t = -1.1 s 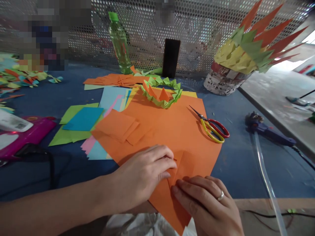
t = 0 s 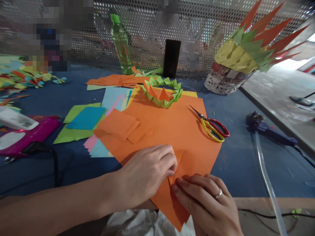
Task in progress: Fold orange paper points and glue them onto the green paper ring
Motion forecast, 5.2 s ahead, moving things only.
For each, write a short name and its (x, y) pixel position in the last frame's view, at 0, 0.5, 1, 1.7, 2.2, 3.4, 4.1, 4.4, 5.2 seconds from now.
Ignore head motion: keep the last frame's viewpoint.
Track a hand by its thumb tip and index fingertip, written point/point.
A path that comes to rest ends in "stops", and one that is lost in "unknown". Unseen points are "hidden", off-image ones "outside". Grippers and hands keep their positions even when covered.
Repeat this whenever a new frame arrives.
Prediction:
small folded orange paper piece: (176, 170) (176, 170) (175, 169) (173, 168) (173, 167) (181, 162) (174, 171) (171, 175) (179, 173)
left hand: (170, 168)/(169, 175) (169, 168)/(169, 176) (169, 168)/(172, 166) (167, 157)/(171, 156) (167, 163)/(173, 149) (163, 185)/(173, 180) (158, 169)/(170, 166) (157, 169)/(177, 162) (174, 170)/(173, 176)
right hand: (188, 197)/(174, 188) (190, 195)/(175, 187) (180, 188)/(169, 184) (186, 194)/(171, 185) (187, 200)/(170, 186) (203, 161)/(193, 151) (184, 194)/(177, 188) (199, 186)/(185, 174) (197, 194)/(184, 187)

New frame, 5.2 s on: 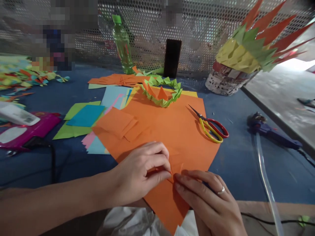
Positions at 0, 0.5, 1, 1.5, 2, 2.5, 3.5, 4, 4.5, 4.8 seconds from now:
small folded orange paper piece: (173, 172) (174, 171) (174, 170) (175, 169) (173, 168) (173, 167) (173, 171) (174, 164) (171, 166) (171, 172)
left hand: (169, 169)/(167, 175) (168, 168)/(164, 175) (170, 168)/(165, 175) (170, 167)/(165, 173) (163, 162)/(169, 164) (167, 170)/(171, 160) (166, 173)/(173, 171) (163, 171)/(168, 176) (158, 176)/(164, 177) (156, 172)/(166, 175)
right hand: (191, 194)/(178, 187) (190, 193)/(177, 181) (191, 191)/(177, 180) (186, 193)/(173, 182) (186, 192)/(173, 183) (185, 192)/(173, 182) (191, 192)/(174, 183) (195, 168)/(181, 166) (188, 170)/(182, 173) (189, 187)/(180, 182)

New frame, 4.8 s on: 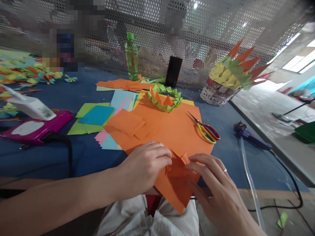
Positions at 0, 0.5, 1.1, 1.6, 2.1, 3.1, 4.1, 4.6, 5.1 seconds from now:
left hand: (165, 165)/(173, 167) (165, 164)/(173, 168) (164, 178)/(176, 177) (160, 185)/(168, 182) (165, 177)/(170, 182) (164, 177)/(172, 180) (162, 176)/(170, 183) (167, 183)/(173, 183) (166, 172)/(173, 177)
right hand: (192, 177)/(185, 172) (188, 174)/(178, 170) (186, 177)/(178, 174) (185, 172)/(181, 173) (184, 169)/(183, 171) (180, 170)/(180, 171) (180, 168)/(184, 161) (186, 164)/(185, 158) (190, 166)/(184, 159)

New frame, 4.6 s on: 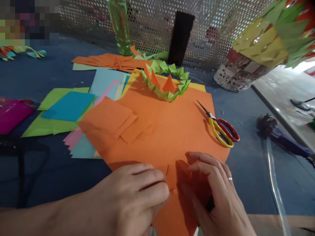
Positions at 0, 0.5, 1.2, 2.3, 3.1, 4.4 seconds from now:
left hand: (161, 217)/(171, 211) (158, 212)/(172, 205) (155, 218)/(172, 209) (152, 213)/(175, 208) (163, 195)/(184, 186) (169, 223)/(181, 207)
right hand: (191, 180)/(189, 172) (196, 181)/(189, 173) (210, 182)/(203, 180) (195, 214)/(181, 206) (199, 219)/(180, 201) (193, 167)/(187, 174)

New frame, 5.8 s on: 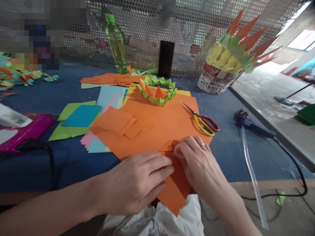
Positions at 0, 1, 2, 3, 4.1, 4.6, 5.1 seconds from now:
small folded orange paper piece: (170, 152) (169, 152) (170, 155) (172, 153) (175, 163) stops
left hand: (164, 182)/(176, 171) (165, 187)/(177, 180) (169, 208)/(183, 194) (161, 167)/(174, 158) (173, 166)/(172, 171) (171, 162)/(169, 170) (170, 161)/(168, 168)
right hand: (184, 152)/(177, 157) (179, 151)/(177, 156) (179, 149)/(177, 149) (177, 171)/(173, 164) (190, 182)/(182, 172) (190, 182)/(185, 176) (186, 182)/(181, 171)

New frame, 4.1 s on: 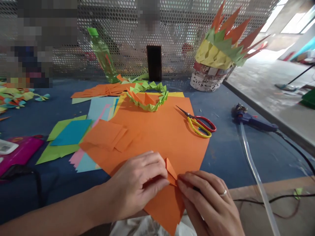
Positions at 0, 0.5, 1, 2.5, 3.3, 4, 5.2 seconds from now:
small folded orange paper piece: (170, 174) (171, 174) (170, 172) (165, 172) (169, 171) (162, 174) (163, 169)
left hand: (167, 178)/(166, 185) (164, 174)/(163, 183) (164, 172)/(162, 181) (151, 164)/(163, 152) (164, 194)/(175, 175) (150, 156)/(170, 153) (161, 167)/(161, 169)
right hand: (188, 193)/(178, 183) (189, 193)/(182, 187) (185, 193)/(177, 183) (181, 188)/(178, 183) (181, 192)/(176, 183) (184, 197)/(176, 189) (181, 177)/(172, 160)

